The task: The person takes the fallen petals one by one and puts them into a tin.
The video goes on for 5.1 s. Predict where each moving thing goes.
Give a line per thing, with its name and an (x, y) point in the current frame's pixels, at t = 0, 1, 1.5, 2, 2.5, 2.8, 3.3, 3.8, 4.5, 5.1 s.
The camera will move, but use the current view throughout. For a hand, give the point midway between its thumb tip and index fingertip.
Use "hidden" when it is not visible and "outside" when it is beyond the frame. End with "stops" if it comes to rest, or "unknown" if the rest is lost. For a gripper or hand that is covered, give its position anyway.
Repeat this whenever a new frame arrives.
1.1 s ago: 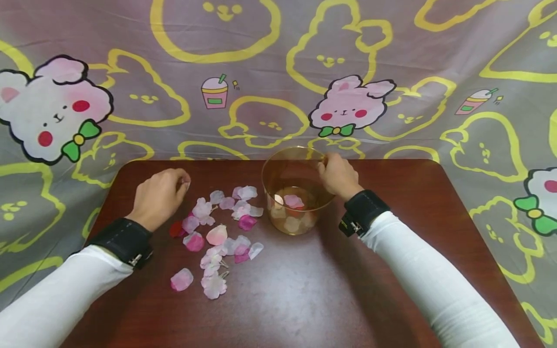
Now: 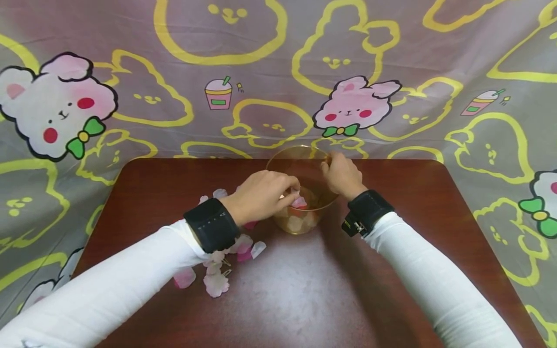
pale pink petal: (184, 276) (184, 276) (185, 276) (183, 277) (199, 234) (207, 201) (287, 177) (302, 197) hidden hidden
bright pink petal: hidden hidden hidden (180, 284) (158, 334) stops
left hand: (285, 193) (221, 209) (183, 265) (178, 271) (189, 232) (218, 198) (271, 177) (284, 187) (232, 210) (169, 296)

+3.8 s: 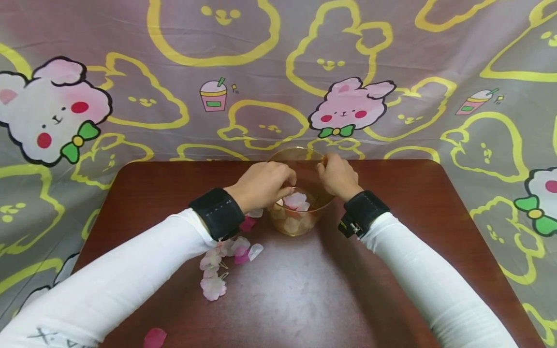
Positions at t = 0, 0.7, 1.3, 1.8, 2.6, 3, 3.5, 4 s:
bright pink petal: (154, 338) (154, 338) (154, 338) (155, 339) (184, 260) (207, 210) (254, 182) (286, 188)
left hand: (280, 188) (228, 212) (165, 299) (154, 325) (175, 256) (198, 211) (242, 181) (272, 185)

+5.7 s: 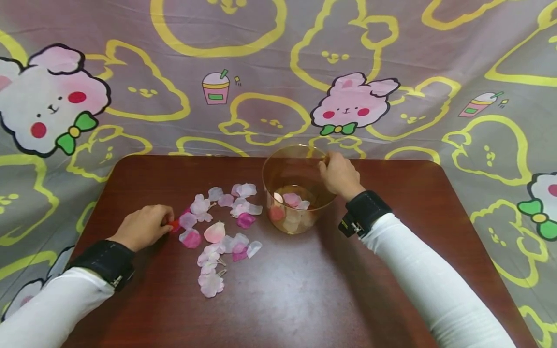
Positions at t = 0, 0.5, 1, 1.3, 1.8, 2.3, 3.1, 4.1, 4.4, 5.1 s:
red petal: (174, 225) (167, 215) (174, 182) (212, 159) (293, 181) (275, 216) stops
magenta petal: hidden hidden (172, 215) (172, 215) (172, 215) (172, 215) (172, 215) (174, 213) (186, 192) (285, 172)
left hand: (165, 225) (157, 213) (165, 182) (200, 158) (277, 180) (278, 183) (181, 191) (165, 211) (177, 191) (269, 171)

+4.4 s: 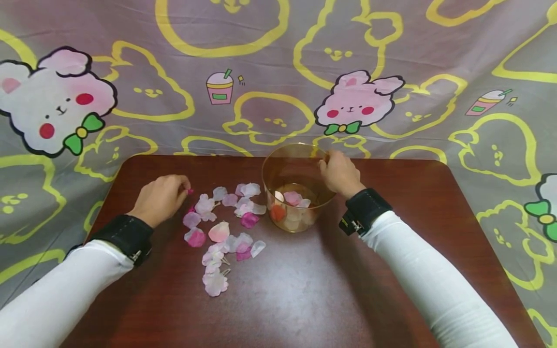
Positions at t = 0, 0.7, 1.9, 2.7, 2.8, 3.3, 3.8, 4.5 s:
magenta petal: (190, 191) (288, 171) (275, 197) stops
light pink petal: (191, 219) (191, 219) (191, 219) (187, 215) (185, 213) (213, 172) (288, 163) (290, 198)
left hand: (181, 190) (272, 171) (204, 183) (179, 215) (178, 214) (205, 176) (276, 165) (281, 177)

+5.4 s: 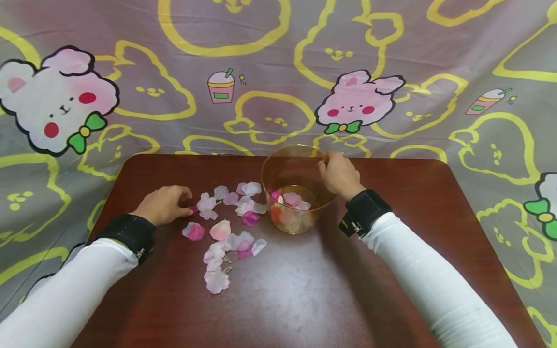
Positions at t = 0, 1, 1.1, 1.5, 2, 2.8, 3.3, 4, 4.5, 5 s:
dark magenta petal: (192, 210) (205, 174) (217, 168) (272, 158) (292, 184) hidden hidden hidden hidden hidden
rose pink petal: (196, 232) (196, 232) (196, 232) (196, 232) (196, 232) (196, 232) (197, 231) (226, 166) (288, 186) (277, 194)
left hand: (184, 204) (195, 177) (205, 171) (258, 164) (279, 186) (199, 197) (190, 228) (217, 171) (274, 186) (250, 167)

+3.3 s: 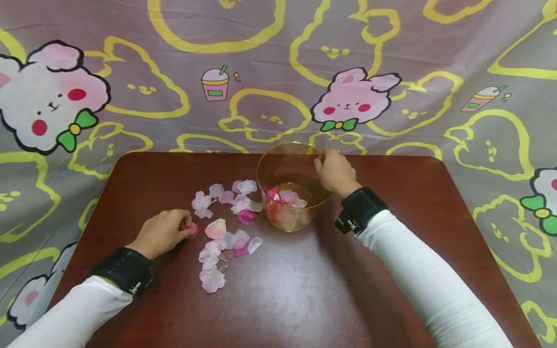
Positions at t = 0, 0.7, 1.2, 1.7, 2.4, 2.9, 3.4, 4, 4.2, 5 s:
rose pink petal: (191, 230) (221, 165) (283, 184) (273, 193) stops
thin white petal: (183, 230) (183, 230) hidden hidden (189, 229) (187, 224) (193, 193) (282, 172) hidden hidden
left hand: (185, 228) (211, 170) (269, 185) (245, 166) (184, 226) (183, 225) (188, 193) (269, 174) (271, 189) (221, 164)

